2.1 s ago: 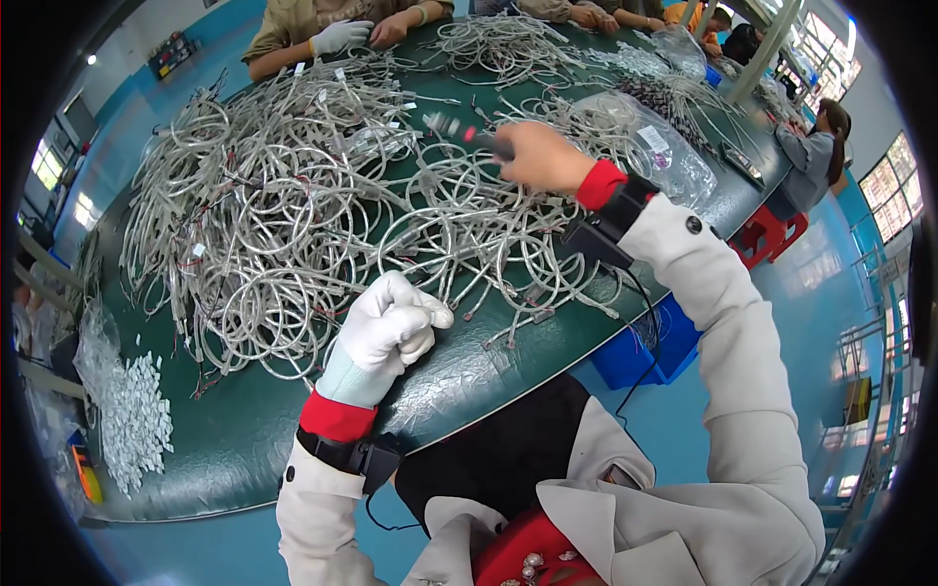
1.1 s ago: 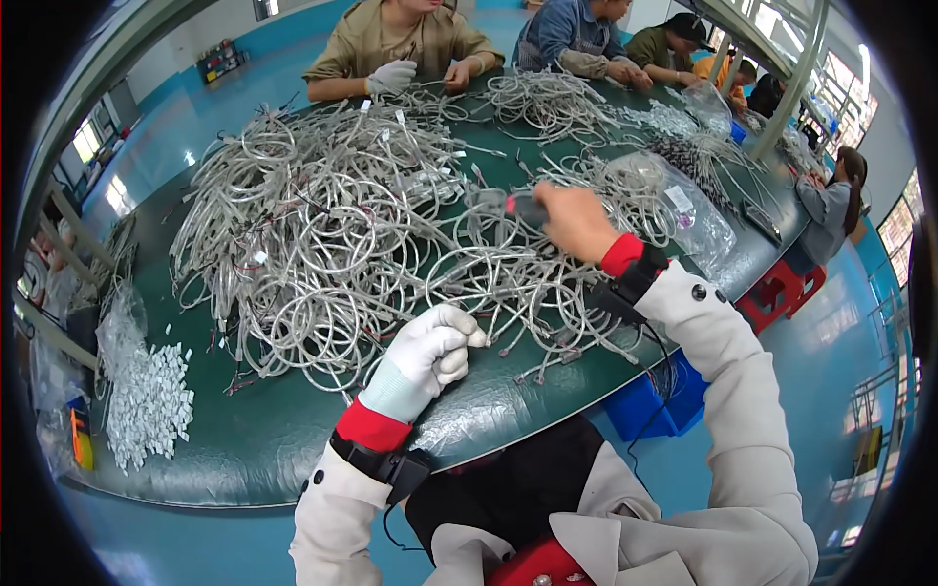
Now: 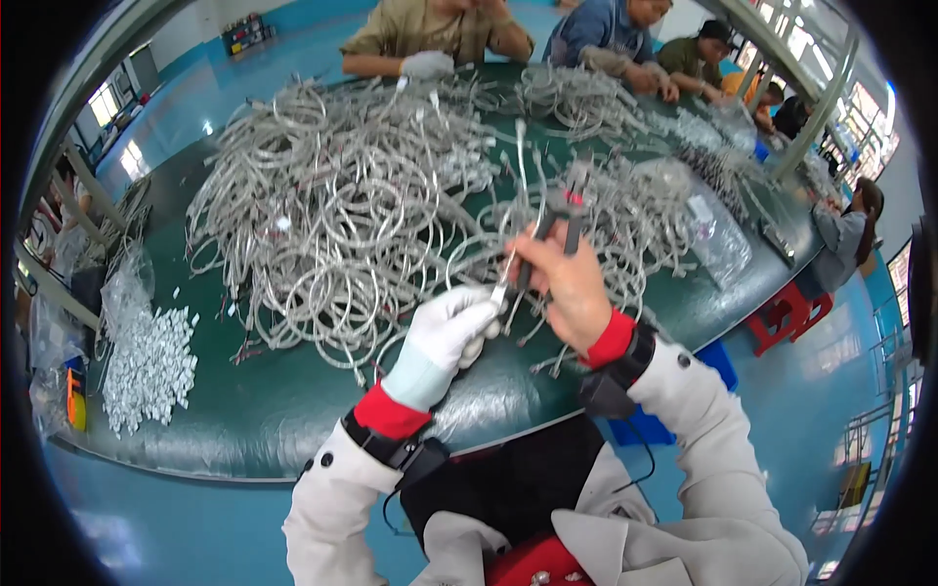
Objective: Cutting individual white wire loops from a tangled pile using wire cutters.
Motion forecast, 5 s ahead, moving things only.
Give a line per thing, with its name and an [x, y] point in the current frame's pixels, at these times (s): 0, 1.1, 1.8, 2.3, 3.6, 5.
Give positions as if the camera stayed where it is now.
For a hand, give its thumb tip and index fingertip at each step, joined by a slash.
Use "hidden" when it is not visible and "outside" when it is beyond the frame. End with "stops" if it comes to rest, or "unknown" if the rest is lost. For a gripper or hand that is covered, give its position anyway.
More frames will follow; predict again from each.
red and gray wire cutters: [567, 208] [552, 327] [552, 322] stops
short gray cable with white connector: [522, 217] [543, 259] stops
left hand: [493, 303]/[501, 306] [481, 287]/[485, 295] stops
right hand: [521, 241]/[524, 235] [558, 353]/[557, 367] [557, 348]/[556, 356] [556, 345]/[558, 353] [553, 354]/[558, 359] [553, 341]/[566, 358]

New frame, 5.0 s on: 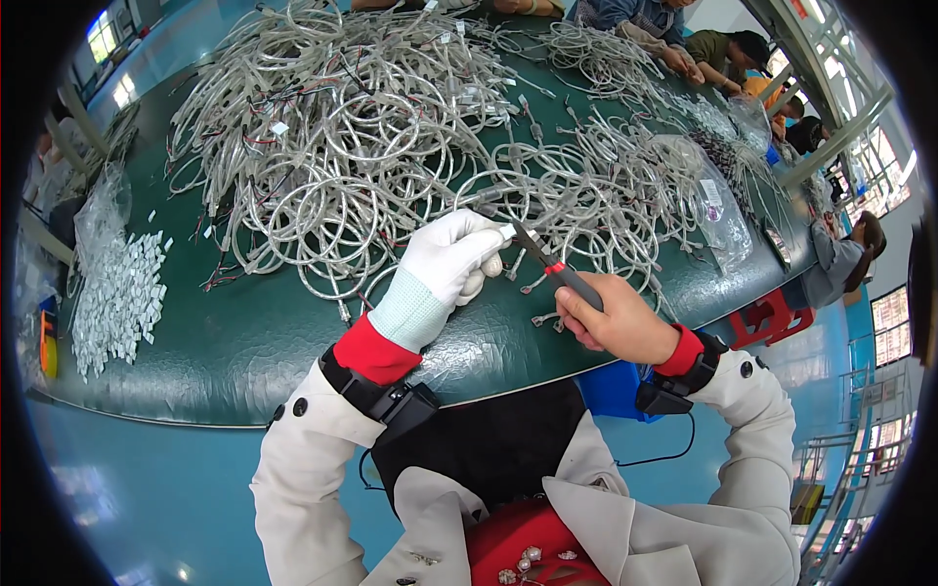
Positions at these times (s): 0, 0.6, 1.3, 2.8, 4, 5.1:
red and gray wire cutters: [558, 271] [679, 136] [537, 94] [553, 235] [652, 141] [576, 258]
short gray cable with white connector: [564, 214] [647, 170] hidden hidden hidden hidden
short gray cable with white connector: hidden hidden hidden [559, 172] [595, 127] [548, 155]
left hand: [497, 234]/[498, 241] [478, 237]/[479, 244] [490, 250]/[507, 235] [464, 192]/[494, 225] [484, 217]/[496, 235] [489, 214]/[499, 237]
right hand: [560, 296]/[570, 317] [658, 135]/[649, 150] [526, 141]/[540, 130] [582, 189]/[570, 182] [581, 168]/[589, 146] [586, 280]/[587, 290]

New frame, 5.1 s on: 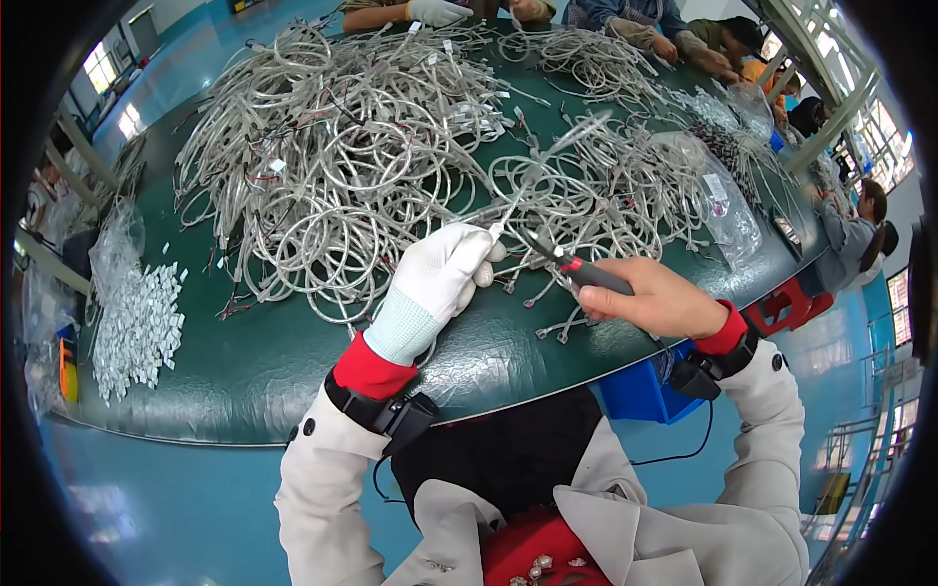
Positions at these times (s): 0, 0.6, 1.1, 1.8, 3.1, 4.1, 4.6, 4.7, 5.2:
red and gray wire cutters: [576, 268] [563, 272] [559, 270] [557, 271] [566, 96] [550, 188] [540, 232] [537, 234] [586, 282]
short gray cable with white connector: [539, 168] [555, 208] [556, 209] [554, 208] hidden hidden hidden hidden hidden
short gray cable with white connector: hidden hidden hidden hidden hidden [572, 150] [566, 184] [565, 184] [558, 205]
left hand: [485, 232]/[499, 254] [491, 240]/[505, 261] [491, 238]/[505, 257] [490, 237]/[502, 256] [463, 230]/[482, 239] [457, 228]/[484, 229] [491, 248]/[494, 252] [492, 250]/[494, 254] [479, 239]/[483, 245]
right hand: [586, 290]/[590, 299] [572, 300]/[582, 310] [569, 300]/[568, 305] [565, 301]/[575, 309] [565, 136]/[582, 124] [592, 155]/[569, 130] [577, 198]/[554, 185] [575, 203]/[550, 189] [592, 310]/[593, 290]

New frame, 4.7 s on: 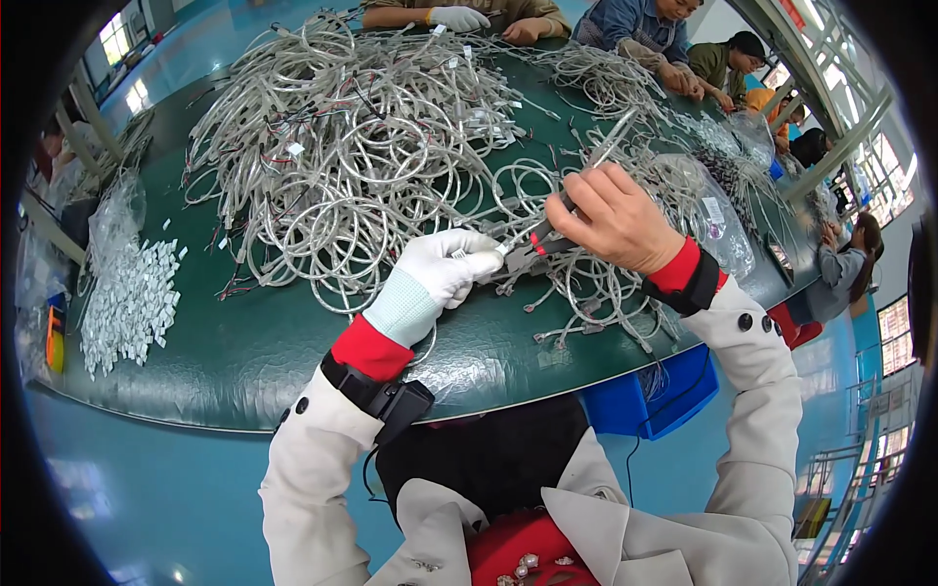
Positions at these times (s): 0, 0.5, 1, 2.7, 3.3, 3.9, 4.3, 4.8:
red and gray wire cutters: [541, 242] [585, 290] [563, 292] [553, 281] stops
short gray cable with white connector: [572, 195] [564, 214] [568, 220] stops
right hand: [579, 214]/[557, 199] [589, 317]/[590, 299] [569, 319]/[571, 328] [558, 308]/[562, 325] stops

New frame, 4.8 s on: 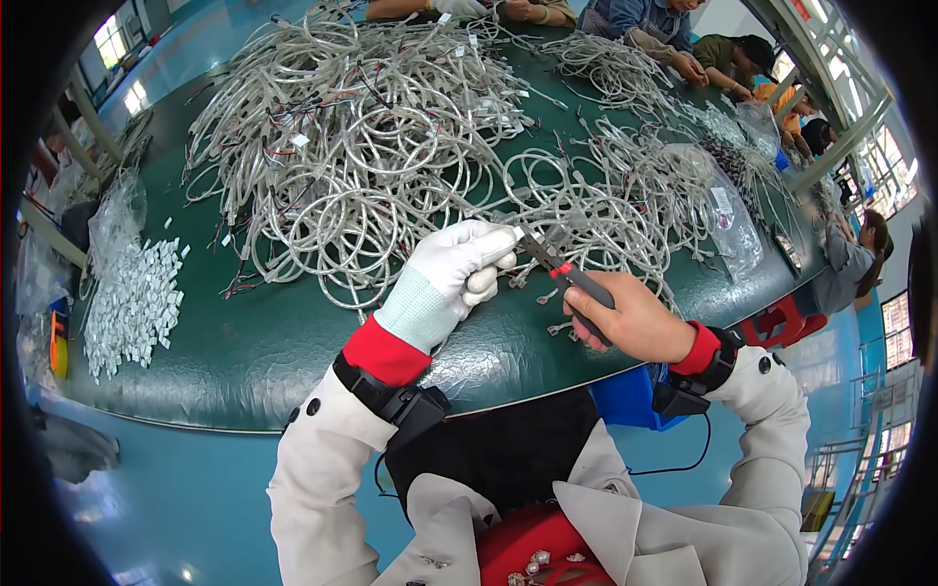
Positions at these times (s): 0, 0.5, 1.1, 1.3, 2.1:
red and gray wire cutters: [564, 272] [573, 236] [591, 207] [586, 212] [573, 213]
left hand: [504, 229]/[505, 245] [487, 222]/[500, 226] [205, 259]/[207, 255] [130, 292]/[132, 298] [70, 293]/[93, 277]
right hand: [569, 295]/[575, 317] [576, 263]/[576, 284] [587, 226]/[575, 236] [581, 228]/[567, 238] [562, 234]/[548, 244]

